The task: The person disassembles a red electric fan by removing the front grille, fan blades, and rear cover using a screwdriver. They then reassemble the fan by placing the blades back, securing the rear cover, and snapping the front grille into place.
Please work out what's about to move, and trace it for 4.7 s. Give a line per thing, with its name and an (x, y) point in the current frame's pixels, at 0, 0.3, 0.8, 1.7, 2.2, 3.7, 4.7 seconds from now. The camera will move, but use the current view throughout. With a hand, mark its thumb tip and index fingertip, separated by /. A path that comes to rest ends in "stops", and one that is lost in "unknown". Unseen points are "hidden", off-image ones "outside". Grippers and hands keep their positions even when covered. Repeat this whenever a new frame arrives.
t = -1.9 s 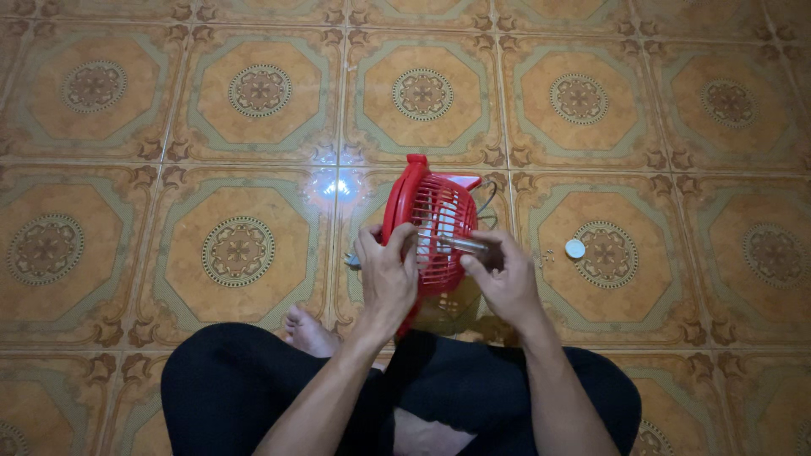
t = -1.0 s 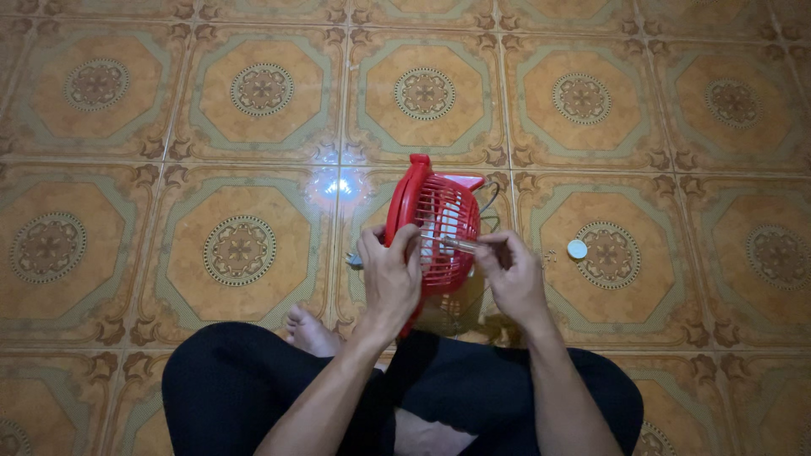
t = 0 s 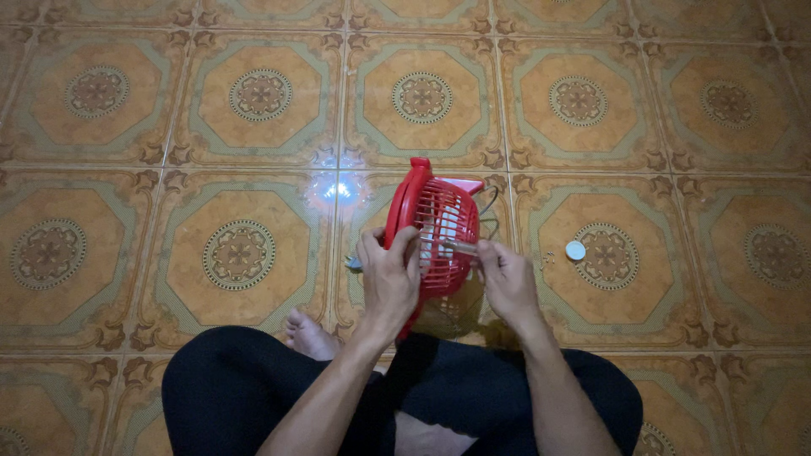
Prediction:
left hand: (420, 245)/(415, 232) (418, 243)/(413, 229) (420, 246)/(415, 230) (419, 245)/(414, 224) (411, 238)/(392, 215) (427, 249)/(403, 216) (421, 246)/(398, 211)
right hand: (481, 241)/(473, 263) (471, 255)/(474, 245) (476, 243)/(472, 262) (473, 248)/(472, 257) (485, 251)/(493, 242) (478, 255)/(484, 243) (476, 248)/(477, 255)

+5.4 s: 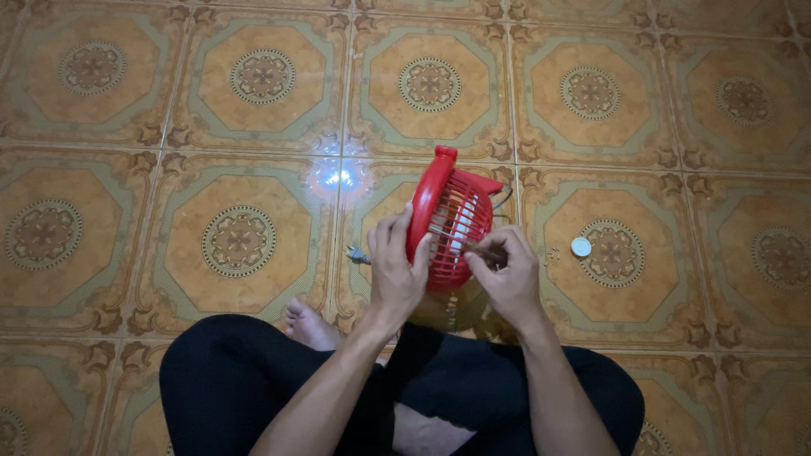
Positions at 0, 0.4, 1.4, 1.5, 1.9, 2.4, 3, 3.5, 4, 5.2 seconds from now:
red front fan cover with white grille: (418, 224) (418, 224) (416, 223) (415, 223) (405, 221) (404, 222) (404, 222) (395, 217) (407, 217) (441, 210)
red rear fan housing: (457, 231) (457, 230) (453, 229) (453, 229) (448, 227) (447, 227) (449, 227) (440, 224) (449, 224) (476, 212)
small screwdriver: (471, 247) (470, 241) (465, 246) (464, 244) (465, 242) (461, 241) (458, 244) (483, 235) (551, 206) (546, 248)
left hand: (427, 238)/(408, 204) (427, 239)/(408, 204) (425, 234)/(400, 197) (424, 234)/(402, 194) (425, 241)/(426, 215) (421, 240)/(420, 216) (420, 242)/(421, 213) (413, 230)/(410, 211) (427, 227)/(422, 210) (458, 234)/(458, 214)
right hand: (472, 255)/(484, 247) (480, 244)/(490, 230) (480, 241)/(471, 229) (472, 240)/(472, 224) (462, 249)/(470, 223) (473, 240)/(477, 214) (466, 254)/(460, 235) (486, 243)/(478, 218) (538, 222)/(540, 215) (462, 237)/(457, 223)

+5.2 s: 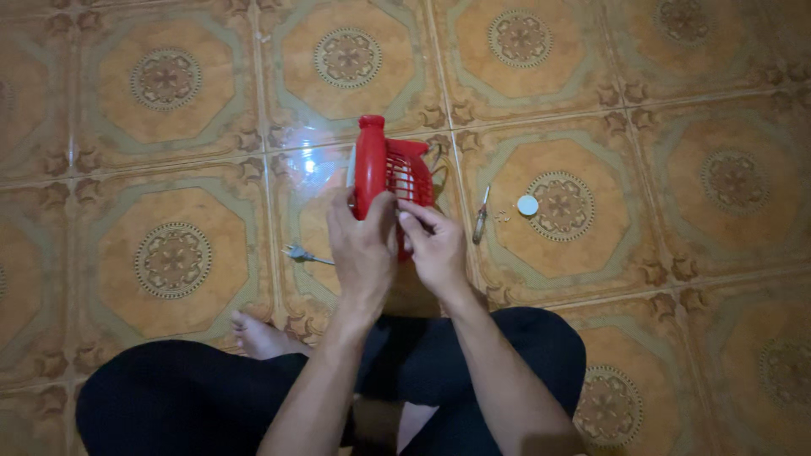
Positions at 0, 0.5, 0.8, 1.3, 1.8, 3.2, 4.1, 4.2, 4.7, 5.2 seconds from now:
red front fan cover with white grille: (369, 193) (375, 200) (368, 201) (365, 204) (325, 214) (316, 214) (313, 214) (314, 215) (306, 212) (306, 212)
red rear fan housing: (405, 189) (413, 189) (415, 187) (425, 189) (346, 206) (332, 208) stops
left hand: (392, 214)/(387, 193) (403, 225)/(401, 200) (409, 224)/(395, 195) (420, 224)/(403, 190) (393, 234)/(378, 200) (386, 243)/(379, 217) (387, 233)/(371, 218) (388, 236)/(372, 218) (379, 232)/(360, 215) (381, 234)/(361, 215)
right hand: (402, 216)/(398, 202) (413, 212)/(399, 208) (416, 209)/(407, 215) (429, 207)/(425, 218) (401, 218)/(402, 230) (397, 217)/(385, 212) (399, 219)/(385, 208) (400, 217)/(385, 207) (395, 217)/(385, 215) (393, 218)/(384, 217)

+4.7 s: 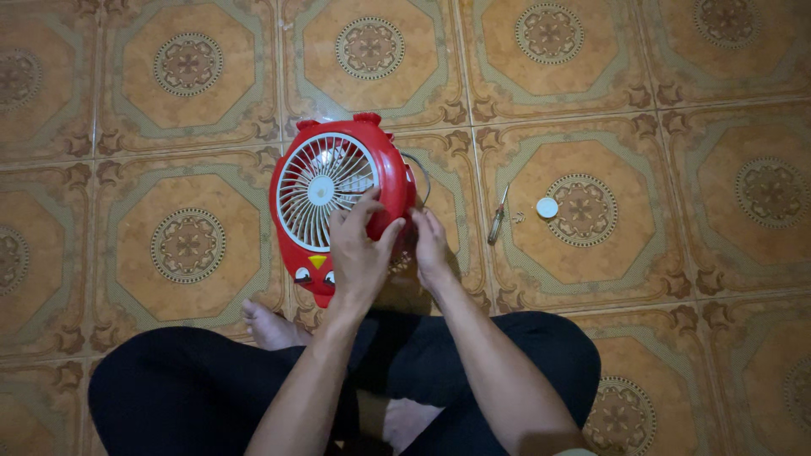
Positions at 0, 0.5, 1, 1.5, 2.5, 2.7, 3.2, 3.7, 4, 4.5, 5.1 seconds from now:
red front fan cover with white grille: (329, 203) (329, 203) (329, 205) (339, 205) (337, 222) (337, 222) (337, 222) (339, 210) (348, 204) (343, 199) (335, 199)
red rear fan housing: (351, 200) (349, 201) (347, 203) (346, 203) (342, 222) (342, 222) (342, 222) (345, 214) (352, 208) (348, 211) (341, 218)
left hand: (401, 226)/(382, 208) (403, 228)/(383, 208) (404, 229)/(386, 210) (413, 234)/(402, 209) (497, 242)/(498, 220) (500, 243)/(503, 221) (484, 256)/(478, 231) (292, 227)/(277, 214) (311, 223)/(294, 217) (298, 219)/(277, 209) (285, 207)/(283, 202)
right hand: (416, 211)/(406, 209) (413, 212)/(405, 210) (423, 217)/(407, 216) (438, 208)/(432, 210) (504, 237)/(509, 236) (506, 237)/(512, 237) (530, 210)/(533, 209) (399, 215)/(427, 192) (396, 212)/(428, 184) (397, 211)/(436, 183) (421, 204)/(412, 177)

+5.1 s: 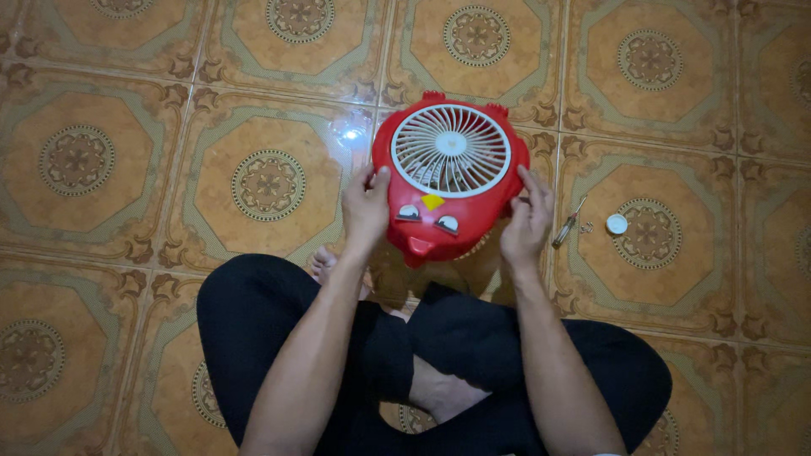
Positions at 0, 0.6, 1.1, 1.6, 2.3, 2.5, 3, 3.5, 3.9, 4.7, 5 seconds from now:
red front fan cover with white grille: (447, 170) (487, 170) (486, 168) (458, 167) (397, 159) (328, 155) (274, 166) (285, 172) (270, 168) stops
left hand: (388, 167)/(381, 164) (430, 191)/(411, 140) (401, 166)/(398, 137) (381, 154)/(370, 139) (342, 182)/(309, 137) (277, 183)/(242, 137) (256, 207)/(222, 187) (263, 208)/(227, 187) (256, 193)/(213, 159) (386, 204)/(382, 183) (389, 180)/(367, 135)
right hand: (518, 195)/(519, 167) (555, 188)/(567, 175) (564, 187)/(566, 183) (544, 197)/(569, 166) (456, 194)/(482, 149) (391, 190)/(419, 142) (336, 183)/(353, 134) (341, 192)/(366, 150) (337, 177)/(357, 135) (499, 194)/(510, 162) (484, 209)/(499, 207)

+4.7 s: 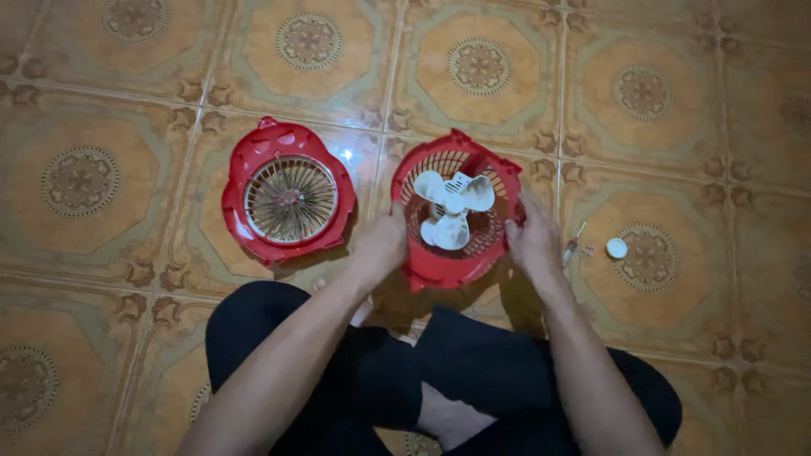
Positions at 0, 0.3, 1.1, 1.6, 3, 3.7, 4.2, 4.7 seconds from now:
left hand: (398, 230)/(393, 209) (403, 208)/(382, 164) (454, 258)/(440, 225) (439, 256)/(430, 239) (436, 234)/(413, 215) (437, 242)/(414, 215) (434, 255)/(412, 212) (431, 260)/(413, 211)
right hand: (509, 222)/(520, 191) (494, 236)/(508, 233) (499, 235)/(512, 235) (511, 218)/(531, 196) (455, 263)/(460, 252) (465, 240)/(480, 209) (458, 238)/(471, 196) (461, 241)/(469, 202)

